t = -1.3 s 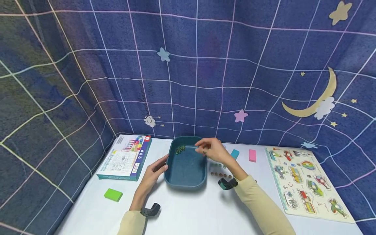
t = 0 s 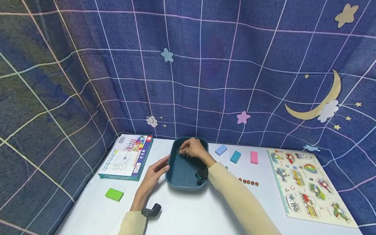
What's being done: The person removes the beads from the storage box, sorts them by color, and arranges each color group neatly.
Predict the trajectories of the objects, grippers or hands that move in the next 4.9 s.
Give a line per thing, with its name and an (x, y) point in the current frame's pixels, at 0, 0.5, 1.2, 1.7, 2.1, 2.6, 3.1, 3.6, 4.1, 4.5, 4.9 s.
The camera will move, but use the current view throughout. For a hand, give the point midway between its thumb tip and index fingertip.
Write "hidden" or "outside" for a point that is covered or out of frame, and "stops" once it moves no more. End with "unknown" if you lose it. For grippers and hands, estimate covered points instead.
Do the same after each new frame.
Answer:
green glass bead: (181, 151) (213, 154) (231, 168) stops
green glass bead: hidden hidden hidden hidden hidden hidden hidden (181, 152) (203, 144) (229, 159) (236, 168)
right hand: (177, 150) (208, 155) (227, 169) (226, 158) (196, 144) (176, 150) (175, 155) (177, 150) (198, 145) (224, 159) (232, 169)

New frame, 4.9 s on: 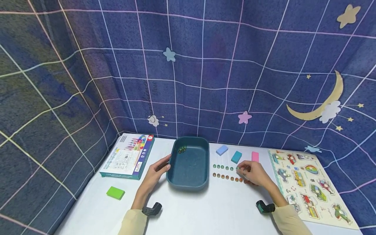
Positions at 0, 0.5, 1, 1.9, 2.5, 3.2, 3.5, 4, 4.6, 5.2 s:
orange glass bead: hidden hidden hidden hidden (180, 152) (226, 161) (257, 176) (262, 184) stops
right hand: (233, 169) (233, 169) (215, 150) (177, 152) (177, 151) (222, 161) (251, 176) (257, 184) (256, 184) (209, 150)

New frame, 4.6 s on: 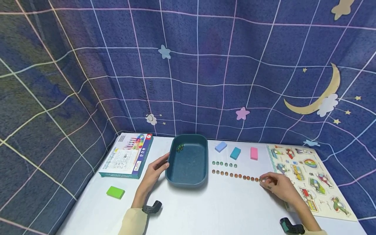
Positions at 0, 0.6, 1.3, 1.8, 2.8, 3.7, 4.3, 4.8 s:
orange glass bead: hidden hidden hidden (179, 151) (250, 169) (265, 181) stops
right hand: (255, 180) (207, 147) (176, 151) (175, 151) (246, 168) (260, 181) (229, 160) (181, 144)

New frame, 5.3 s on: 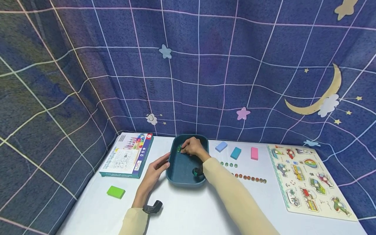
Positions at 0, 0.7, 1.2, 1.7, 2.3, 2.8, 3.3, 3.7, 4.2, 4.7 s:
orange glass bead: (182, 151) (184, 142) (235, 155) (269, 180) stops
green glass bead: hidden hidden hidden hidden hidden hidden hidden hidden (180, 151) (194, 143)
right hand: (178, 150) (181, 141) (230, 154) (265, 179) (264, 183) (244, 155) (184, 139) (176, 147) (175, 150) (190, 144)

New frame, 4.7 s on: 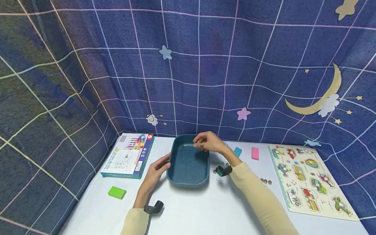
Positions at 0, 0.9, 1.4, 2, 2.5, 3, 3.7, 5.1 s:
green glass bead: (194, 144) (240, 165) stops
green glass bead: hidden (179, 150) (179, 150) (179, 150) (180, 150) (209, 142) (245, 165) (245, 167)
right hand: (191, 144) (238, 165) (223, 146) (179, 146) (176, 149) (205, 144) (242, 165) (180, 144)

